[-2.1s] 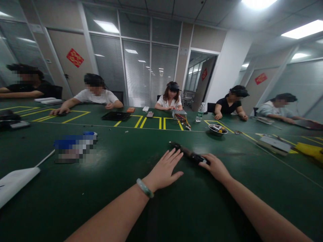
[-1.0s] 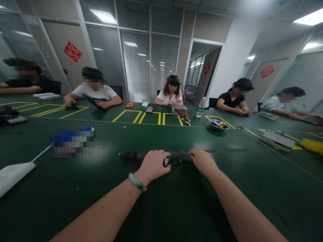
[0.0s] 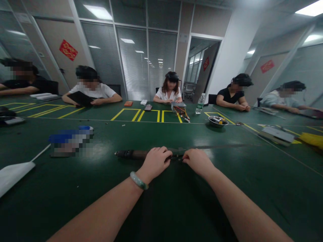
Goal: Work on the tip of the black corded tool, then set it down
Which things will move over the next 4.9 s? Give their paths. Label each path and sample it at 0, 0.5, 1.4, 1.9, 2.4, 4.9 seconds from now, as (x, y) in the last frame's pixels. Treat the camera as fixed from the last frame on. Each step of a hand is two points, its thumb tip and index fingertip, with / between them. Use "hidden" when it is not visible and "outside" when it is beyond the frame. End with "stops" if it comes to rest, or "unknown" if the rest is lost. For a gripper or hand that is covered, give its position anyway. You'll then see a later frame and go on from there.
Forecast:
black corded electric screwdriver: (145, 155) (145, 156) (145, 155) (145, 155) (144, 155) (260, 159)
left hand: (170, 160)/(171, 157) (171, 160)/(171, 158) (171, 159)/(172, 157) (172, 159)/(172, 157) (171, 159)/(171, 156) (171, 171)/(175, 155)
right hand: (185, 161)/(184, 160) (180, 159)/(180, 160) (178, 159)/(178, 160) (177, 159)/(178, 159) (176, 157)/(173, 156) (148, 171)/(143, 161)

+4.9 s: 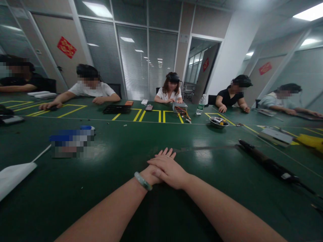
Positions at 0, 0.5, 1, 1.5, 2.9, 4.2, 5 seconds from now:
black corded electric screwdriver: (264, 161) (264, 161) (265, 161) (263, 160) (145, 154) (149, 155) (151, 155)
left hand: (175, 172)/(179, 156) (175, 167)/(177, 154) (177, 167)/(178, 154) (178, 168)/(178, 152) (172, 158)/(172, 148) (174, 160)/(175, 158) (172, 161)/(175, 157)
right hand: (154, 172)/(149, 162) (175, 154)/(172, 145) (274, 158)/(286, 163) (276, 161)/(284, 167) (189, 160)/(192, 160) (193, 161)/(191, 162) (187, 156)/(185, 155)

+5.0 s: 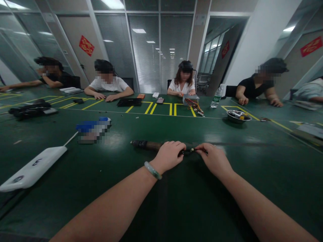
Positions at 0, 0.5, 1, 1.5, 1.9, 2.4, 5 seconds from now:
black corded electric screwdriver: (159, 147) (163, 147) (163, 147) (162, 147) (162, 147) (159, 148) (291, 158)
left hand: (182, 154)/(185, 151) (185, 154)/(186, 152) (187, 155)/(187, 152) (187, 154)/(187, 152) (186, 154)/(187, 152) (186, 154)/(186, 151) (187, 168)/(193, 156)
right hand: (199, 151)/(196, 150) (195, 154)/(193, 153) (193, 156)/(192, 155) (193, 156)/(192, 155) (192, 155)/(191, 155) (191, 154)/(190, 155) (164, 164)/(159, 155)

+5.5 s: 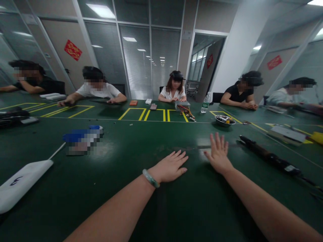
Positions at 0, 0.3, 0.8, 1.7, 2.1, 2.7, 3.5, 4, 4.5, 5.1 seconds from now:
black corded electric screwdriver: (266, 155) (266, 155) (265, 155) (159, 154) (161, 155) (161, 158) stops
right hand: (206, 151)/(212, 136) (269, 155)/(285, 154) (275, 156)/(282, 155) (184, 166)/(182, 151) (189, 163)/(189, 156) (209, 176)/(209, 172) (194, 159)/(190, 158) (192, 159)/(191, 159) (190, 161)/(188, 160) (189, 163)/(188, 162)

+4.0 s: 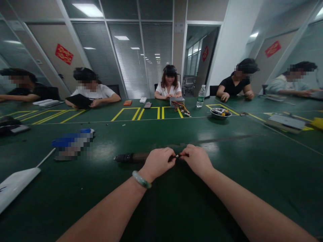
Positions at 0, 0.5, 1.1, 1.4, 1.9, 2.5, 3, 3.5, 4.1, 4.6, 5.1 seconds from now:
black corded electric screwdriver: (145, 158) (145, 157) (145, 158) (144, 157) (144, 158) (143, 158) (141, 159) (144, 157) (262, 147) (258, 147) (258, 147)
left hand: (175, 159)/(174, 157) (175, 159)/(174, 158) (175, 159)/(174, 159) (175, 159)/(175, 159) (175, 160)/(175, 159) (170, 157)/(175, 152) (163, 152)/(168, 147) (163, 156)/(171, 152) (178, 172)/(182, 155) (177, 169)/(182, 156) (176, 172)/(183, 157)
right hand: (183, 156)/(182, 156) (181, 158)/(179, 157) (180, 160)/(179, 159) (181, 158)/(179, 158) (180, 157)/(177, 154) (177, 157)/(177, 156) (176, 157)/(175, 154) (181, 154)/(181, 153) (300, 173)/(304, 178) (201, 150)/(201, 137) (151, 170)/(147, 161)

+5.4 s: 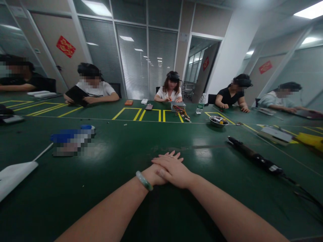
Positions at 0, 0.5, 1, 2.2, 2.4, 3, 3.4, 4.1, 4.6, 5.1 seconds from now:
black corded electric screwdriver: (253, 155) (253, 155) (252, 155) (149, 152) (151, 152) (153, 156) (155, 156) (158, 160) stops
left hand: (176, 175)/(186, 161) (181, 171)/(185, 159) (181, 170)/(185, 158) (175, 160)/(175, 151) (177, 160)/(174, 156) (180, 162)/(179, 159) (177, 163)/(179, 160) (177, 165)/(177, 161) stops
right hand: (159, 172)/(153, 162) (192, 146)/(192, 136) (263, 157)/(269, 158) (186, 165)/(187, 159) (190, 161)/(191, 161) (188, 163)/(189, 161) (196, 163)/(194, 164) (186, 163)/(186, 163) (185, 164)/(185, 164) (183, 162)/(182, 162)

